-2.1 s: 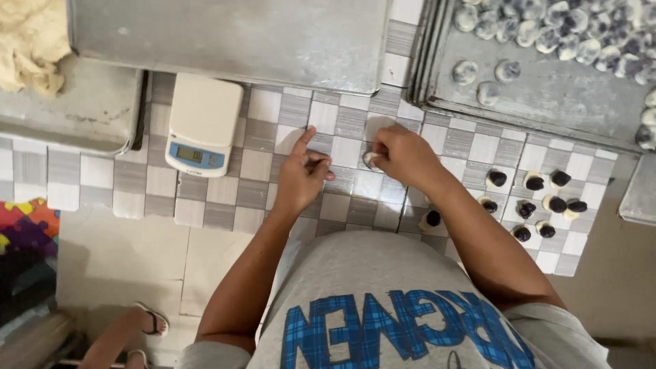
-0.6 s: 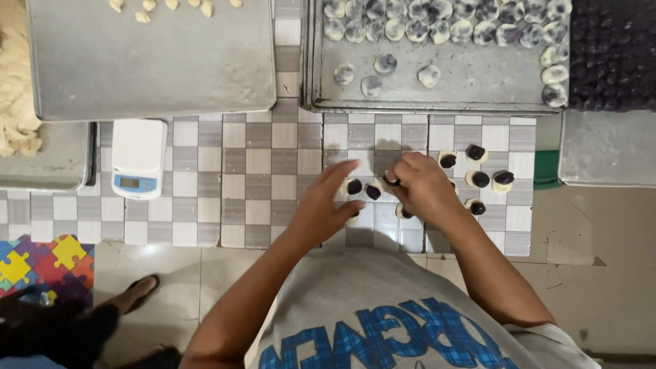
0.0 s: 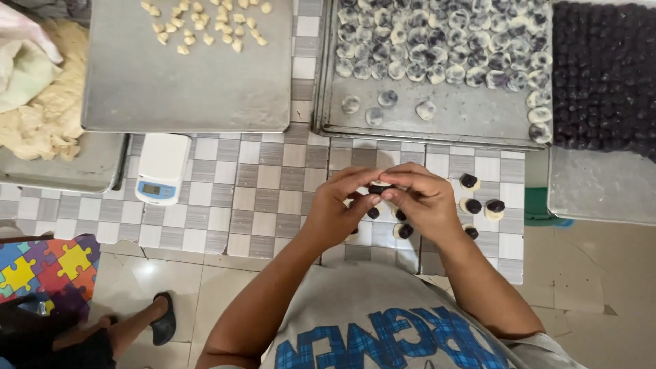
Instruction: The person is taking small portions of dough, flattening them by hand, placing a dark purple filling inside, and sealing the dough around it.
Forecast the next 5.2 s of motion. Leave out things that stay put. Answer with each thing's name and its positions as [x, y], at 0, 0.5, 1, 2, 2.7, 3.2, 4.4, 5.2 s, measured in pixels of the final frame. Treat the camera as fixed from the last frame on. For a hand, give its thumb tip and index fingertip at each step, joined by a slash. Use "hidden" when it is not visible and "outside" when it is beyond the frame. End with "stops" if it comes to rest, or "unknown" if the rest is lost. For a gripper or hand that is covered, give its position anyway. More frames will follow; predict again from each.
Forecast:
purple-filled dough piece: [379, 188] [311, 188] [265, 182] [275, 178] [278, 197] [282, 195] [287, 183] [299, 183]
left hand: [379, 196]/[380, 170] [314, 194]/[312, 173] [260, 190]/[256, 167] [268, 177]/[286, 168] [271, 186]/[291, 197] [270, 183]/[292, 204] [235, 198]/[243, 194] [233, 200]/[243, 192]
right hand: [380, 193]/[379, 178] [324, 189]/[315, 176] [277, 184]/[265, 178] [283, 178]/[269, 169] [279, 200]/[270, 190] [288, 198]/[288, 194] [291, 189]/[290, 172] [300, 190]/[300, 182]

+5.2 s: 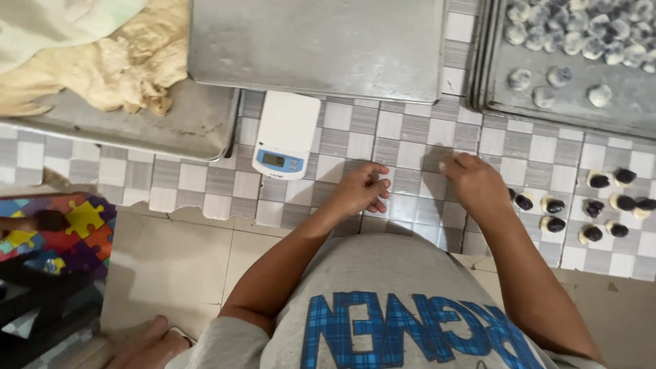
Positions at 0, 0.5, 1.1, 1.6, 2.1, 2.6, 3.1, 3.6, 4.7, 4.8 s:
purple-filled dough piece: [444, 166] [438, 169] [434, 170] [433, 167] [433, 166] [435, 168] [430, 169] [429, 172] [646, 95] [646, 95]
left hand: [386, 182]/[385, 173] [388, 181]/[386, 173] [385, 181]/[384, 175] [385, 181]/[384, 174] [386, 182]/[385, 175] [385, 181]/[385, 174] [384, 180]/[384, 174] [384, 177]/[380, 171] [491, 204]/[493, 196] [491, 204]/[494, 198]
right hand: [445, 174]/[445, 165] [442, 177]/[443, 170] [432, 143]/[438, 125] [441, 168]/[438, 171] [441, 167]/[441, 166] [446, 172]/[440, 174] [435, 169]/[444, 158] [434, 179]/[434, 167] [508, 201]/[503, 190] [507, 202]/[503, 188]

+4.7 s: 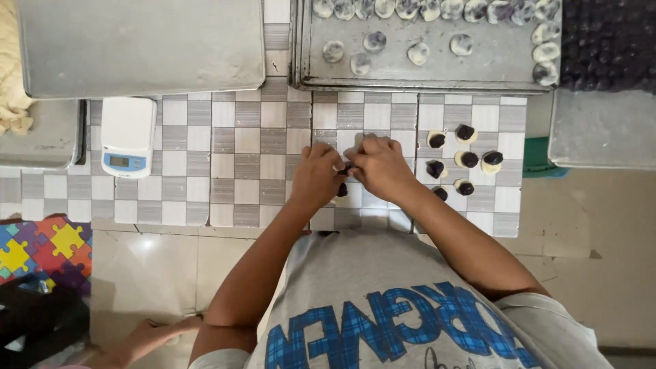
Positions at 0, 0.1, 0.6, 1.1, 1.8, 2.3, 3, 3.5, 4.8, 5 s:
purple-filled dough piece: [345, 168] [346, 167] [346, 165] [349, 167] [337, 176] [332, 170] [353, 163] [356, 174] [290, 158] [295, 155]
left hand: [342, 178]/[335, 170] [342, 178]/[337, 171] [343, 171]/[335, 156] [347, 178]/[341, 155] [337, 183]/[333, 160] [324, 180]/[325, 155] [339, 204]/[332, 147] [346, 173]/[349, 162] [249, 159]/[263, 162] [246, 167]/[255, 163]
right hand: [351, 173]/[350, 163] [351, 174]/[349, 161] [344, 186]/[338, 171] [351, 176]/[343, 166] [344, 179]/[324, 171] [335, 171]/[323, 165] [351, 171]/[350, 149] [361, 177]/[339, 157] [287, 160]/[295, 147] [293, 174]/[288, 136]

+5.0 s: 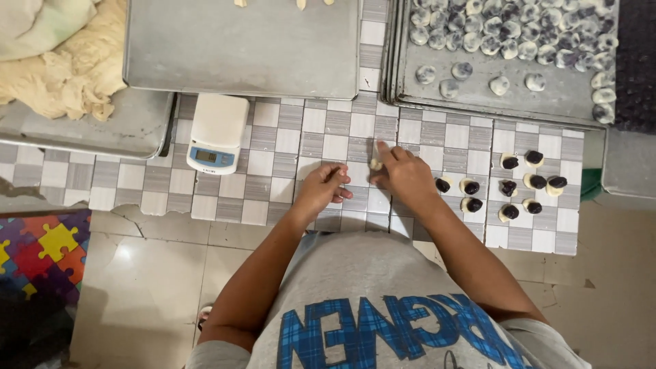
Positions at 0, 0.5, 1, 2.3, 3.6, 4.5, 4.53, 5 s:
purple-filled dough piece: [375, 164] [376, 160] [374, 159] [371, 163] [490, 119] [478, 87] stops
left hand: [344, 171]/[346, 168] [341, 176]/[346, 171] [340, 176]/[347, 170] [341, 174]/[349, 171] [366, 176]/[364, 166] [426, 180]/[428, 166] [428, 181]/[429, 167] [432, 184]/[436, 165]
right hand: [377, 182]/[380, 145] [377, 175]/[372, 147] [365, 133]/[378, 107] [370, 166]/[373, 156] [488, 99]/[484, 86] [441, 203]/[443, 182] [441, 200]/[444, 178] [437, 198]/[442, 188]

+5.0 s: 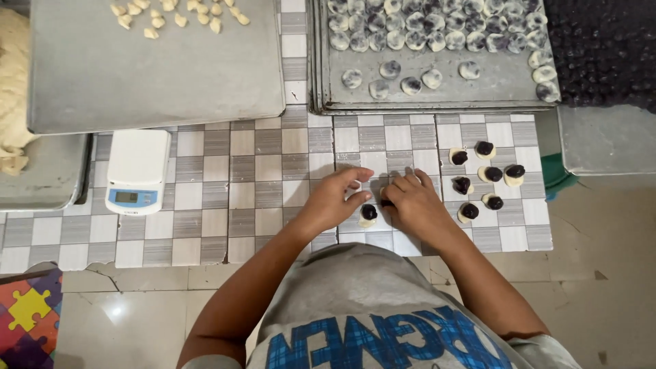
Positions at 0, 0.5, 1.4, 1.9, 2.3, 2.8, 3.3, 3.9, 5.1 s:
purple-filled dough piece: [386, 200] [389, 194] [370, 176] [362, 166] [366, 172] [343, 174] [315, 179] [310, 178] hidden
left hand: [369, 196]/[370, 175] [383, 210]/[386, 174] [367, 192]/[362, 164] [361, 178]/[354, 166] [359, 176]/[355, 164] [324, 180]/[320, 159] [309, 180]/[312, 172] [281, 177]/[289, 170] [262, 185]/[271, 176]
right hand: [386, 210]/[389, 198] [394, 208]/[394, 192] [373, 177]/[378, 161] [366, 171]/[365, 160] [369, 182]/[365, 162] [348, 177]/[340, 168] [312, 187]/[307, 169] [315, 180]/[314, 176] [295, 182]/[295, 177]

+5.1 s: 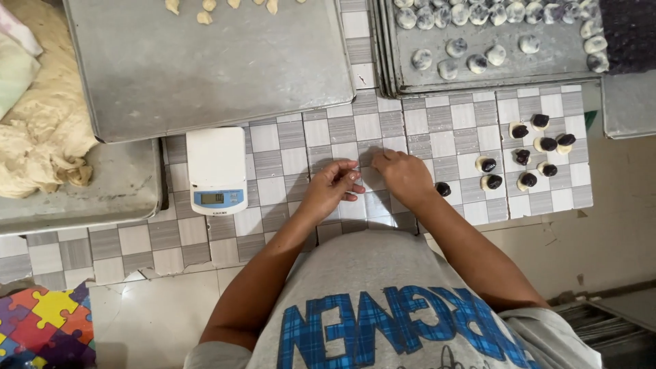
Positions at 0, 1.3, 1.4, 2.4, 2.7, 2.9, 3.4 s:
right hand: [378, 168]/[377, 162] [362, 141]/[372, 111] [350, 143]/[357, 110] [384, 170]/[381, 149] [374, 166]/[380, 169] [390, 156]/[386, 150] [377, 163]/[377, 154]

